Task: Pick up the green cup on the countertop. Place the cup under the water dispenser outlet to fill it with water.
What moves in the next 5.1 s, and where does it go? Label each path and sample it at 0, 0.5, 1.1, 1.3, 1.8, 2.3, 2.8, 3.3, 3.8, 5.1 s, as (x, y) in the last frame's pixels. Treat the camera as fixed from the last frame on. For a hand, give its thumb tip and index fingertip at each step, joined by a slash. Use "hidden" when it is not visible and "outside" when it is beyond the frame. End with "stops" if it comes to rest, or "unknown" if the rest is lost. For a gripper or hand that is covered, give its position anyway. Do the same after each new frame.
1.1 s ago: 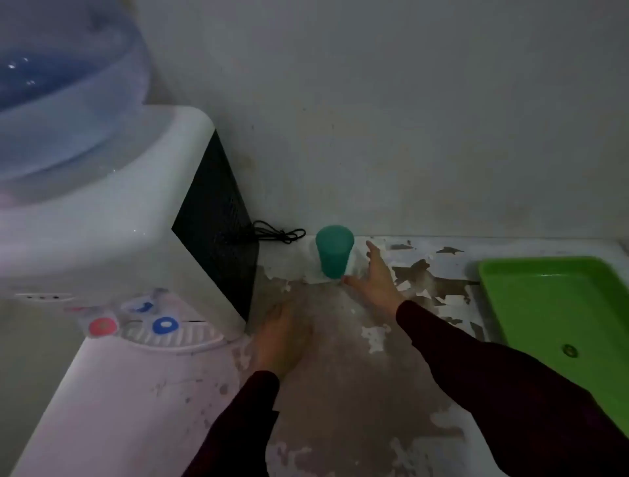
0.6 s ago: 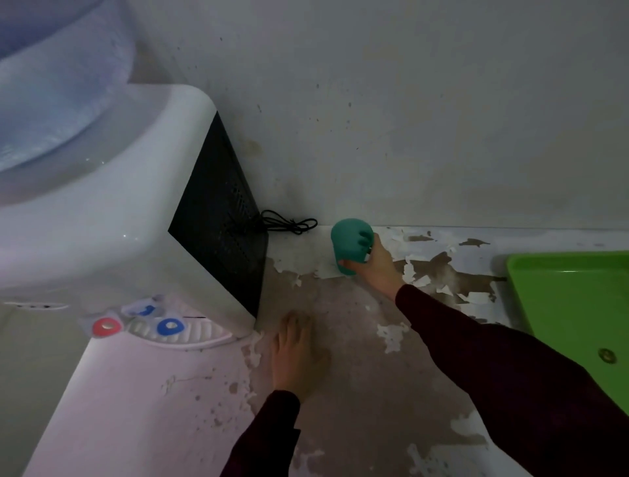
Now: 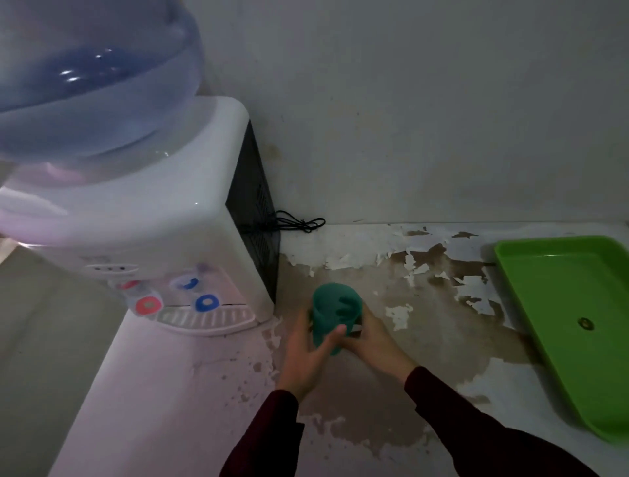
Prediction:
green plastic cup: (336, 315) (252, 347) (225, 314) (232, 309) (229, 304) (231, 304) (241, 305) stops
blue dispenser tap lever: (201, 297) (201, 297) (201, 297) (201, 297) (201, 297) (201, 297) (201, 297) (225, 289) (224, 299) (208, 295)
left hand: (344, 328)/(328, 304) (270, 351)/(252, 326) (244, 321)/(228, 298) (250, 321)/(232, 290) (248, 318)/(226, 285) (250, 321)/(228, 287) (253, 325)/(225, 289) (228, 287)/(222, 298) (224, 297)/(215, 314) (199, 291)/(215, 301)
right hand: (322, 337)/(334, 299) (278, 306)/(298, 270) (257, 278)/(272, 252) (252, 276)/(270, 251) (256, 279)/(270, 252) (256, 278)/(271, 254) (252, 279)/(269, 253) (253, 279)/(269, 247) (252, 272)/(271, 245) (256, 275)/(278, 246)

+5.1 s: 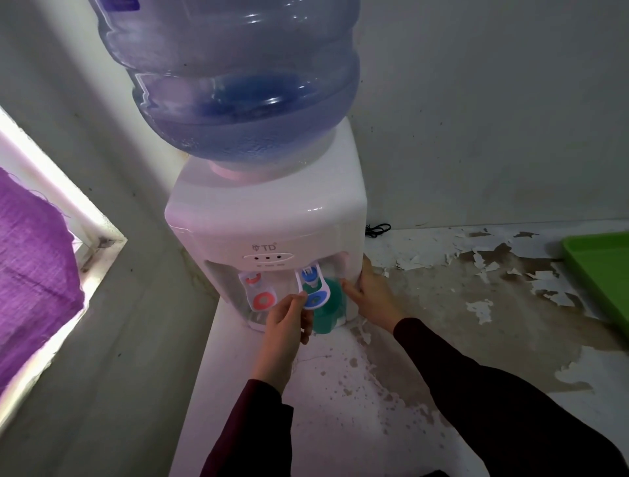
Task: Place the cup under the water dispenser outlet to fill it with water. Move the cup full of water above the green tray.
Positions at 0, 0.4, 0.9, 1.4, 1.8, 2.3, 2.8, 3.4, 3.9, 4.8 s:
green plastic cup: (325, 307) (325, 307) (325, 307) (325, 307) (325, 307) (325, 307) (325, 307) (325, 307) (320, 305) (358, 336)
left hand: (302, 291)/(318, 300) (303, 292)/(318, 302) (301, 291)/(318, 299) (303, 291)/(318, 298) (301, 293)/(317, 299) (301, 292)/(316, 298) (298, 291)/(310, 298) (306, 299)/(310, 311) (342, 316)/(308, 283) (384, 354)/(352, 315)
right hand: (340, 276)/(354, 249) (339, 276)/(353, 249) (340, 277)/(354, 249) (339, 278)/(351, 250) (340, 278)/(352, 249) (340, 278)/(351, 250) (339, 277)/(348, 250) (341, 281)/(350, 252) (339, 280)/(350, 252) (368, 354)/(371, 317)

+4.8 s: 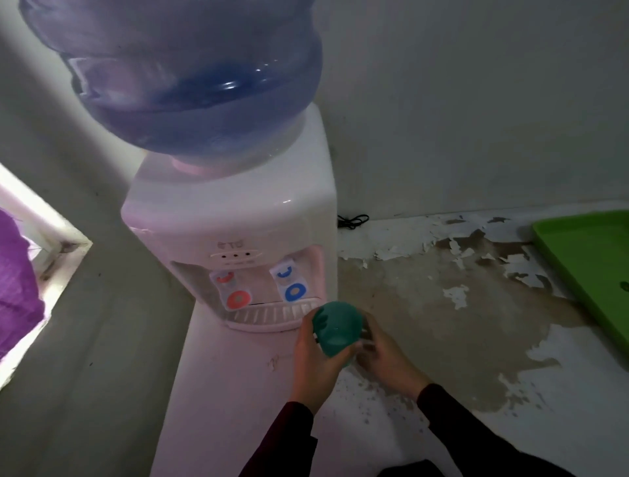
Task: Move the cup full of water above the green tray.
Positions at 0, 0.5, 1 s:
green plastic cup: (337, 329) (532, 305) outside
left hand: (362, 346)/(330, 309) (574, 332)/(529, 277) outside
right hand: (347, 347)/(349, 309) (513, 329)/(530, 296) outside

